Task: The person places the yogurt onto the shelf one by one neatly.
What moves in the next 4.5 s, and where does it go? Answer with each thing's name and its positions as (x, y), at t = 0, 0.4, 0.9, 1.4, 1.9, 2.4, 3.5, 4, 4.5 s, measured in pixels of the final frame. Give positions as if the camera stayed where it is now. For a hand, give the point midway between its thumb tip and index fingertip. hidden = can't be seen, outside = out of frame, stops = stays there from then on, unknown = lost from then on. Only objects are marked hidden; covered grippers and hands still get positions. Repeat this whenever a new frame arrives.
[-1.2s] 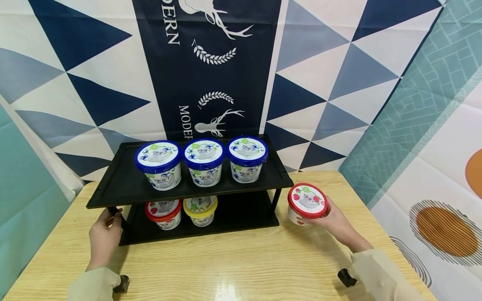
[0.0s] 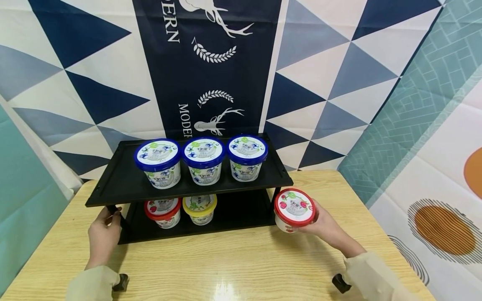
yogurt tub with red lid: (294, 211) (288, 214) (280, 216) (273, 214) (269, 212) (262, 209) (255, 206) (252, 205) (250, 205)
right hand: (304, 210) (299, 214) (291, 215) (284, 213) (280, 211) (272, 208) (264, 204) (261, 202) (259, 202)

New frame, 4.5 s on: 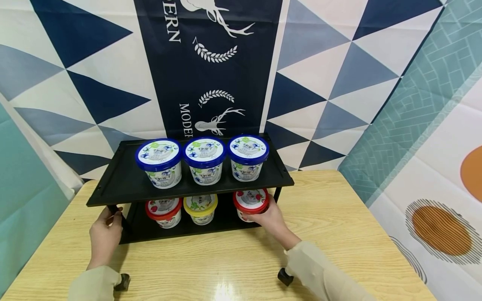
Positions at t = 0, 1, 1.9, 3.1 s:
yogurt tub with red lid: (251, 205) (243, 204) (235, 203) hidden
right hand: (260, 202) (253, 200) (244, 199) unknown

